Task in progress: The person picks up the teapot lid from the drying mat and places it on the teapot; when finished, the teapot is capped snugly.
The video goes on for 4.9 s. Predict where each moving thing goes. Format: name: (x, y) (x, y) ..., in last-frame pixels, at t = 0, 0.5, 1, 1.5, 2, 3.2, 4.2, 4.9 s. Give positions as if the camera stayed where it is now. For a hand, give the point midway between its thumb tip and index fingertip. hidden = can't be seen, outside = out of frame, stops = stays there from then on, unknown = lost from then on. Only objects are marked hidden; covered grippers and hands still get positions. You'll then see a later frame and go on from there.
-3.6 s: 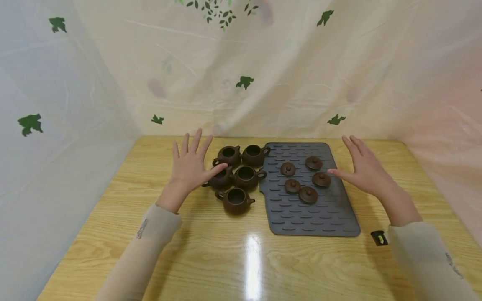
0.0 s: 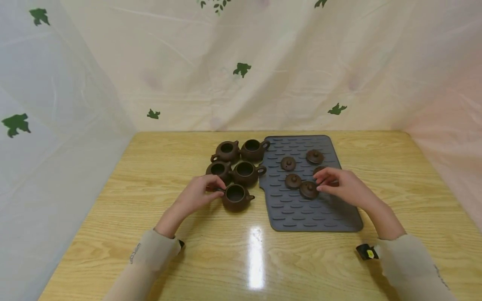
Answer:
brown clay teapot lid: (309, 190) (309, 190) (308, 190) (309, 190) (308, 190) (301, 193) (291, 191) (282, 188)
right hand: (316, 183) (314, 186) (312, 188) (312, 188) (312, 189) (304, 191) (294, 189) (285, 186)

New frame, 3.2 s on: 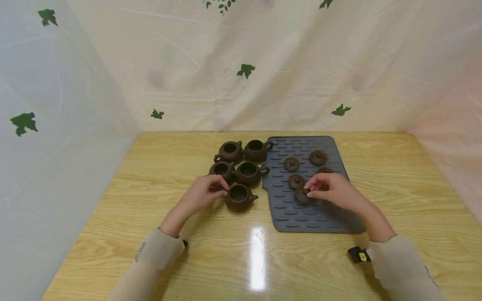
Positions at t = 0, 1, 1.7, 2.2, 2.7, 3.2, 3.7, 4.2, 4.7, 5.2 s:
brown clay teapot lid: (304, 194) (294, 192) (284, 188) (276, 186) (263, 189) (246, 191) (238, 192) stops
right hand: (307, 192) (297, 190) (288, 187) (279, 185) (265, 187) (248, 188) (241, 189) stops

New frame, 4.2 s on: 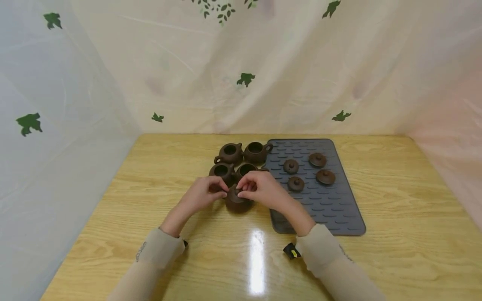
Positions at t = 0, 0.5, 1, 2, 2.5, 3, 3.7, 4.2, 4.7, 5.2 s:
left hand: (228, 193) (228, 193) (228, 193) (228, 193) (223, 188) (223, 181) (218, 173) stops
right hand: (238, 193) (238, 193) (239, 192) (251, 192) (260, 190) (272, 189) (291, 183) (298, 180) stops

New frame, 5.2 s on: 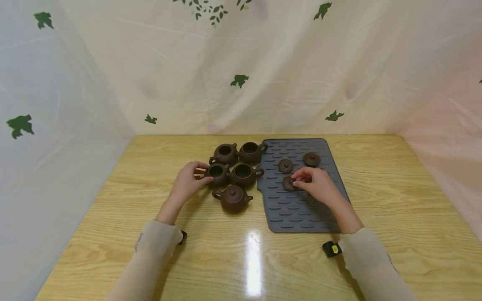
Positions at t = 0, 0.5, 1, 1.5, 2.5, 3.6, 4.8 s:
small brown clay teapot lid: (290, 183) (290, 183) (290, 183) (289, 182) (285, 179) (272, 174) (257, 170)
right hand: (293, 181) (293, 181) (293, 181) (292, 180) (288, 177) (276, 172) (260, 169)

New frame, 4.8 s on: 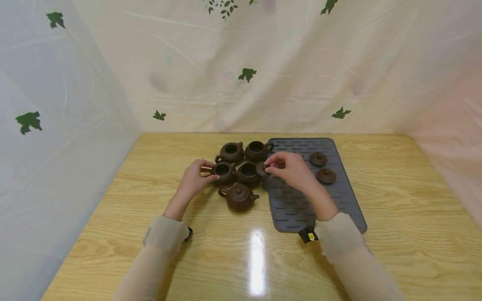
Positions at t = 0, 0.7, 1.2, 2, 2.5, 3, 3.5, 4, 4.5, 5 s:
small brown clay teapot lid: (264, 169) (252, 167) (244, 166) (229, 165) (223, 166) (222, 166) stops
right hand: (266, 168) (255, 165) (246, 165) (231, 163) (225, 163) (223, 164) stops

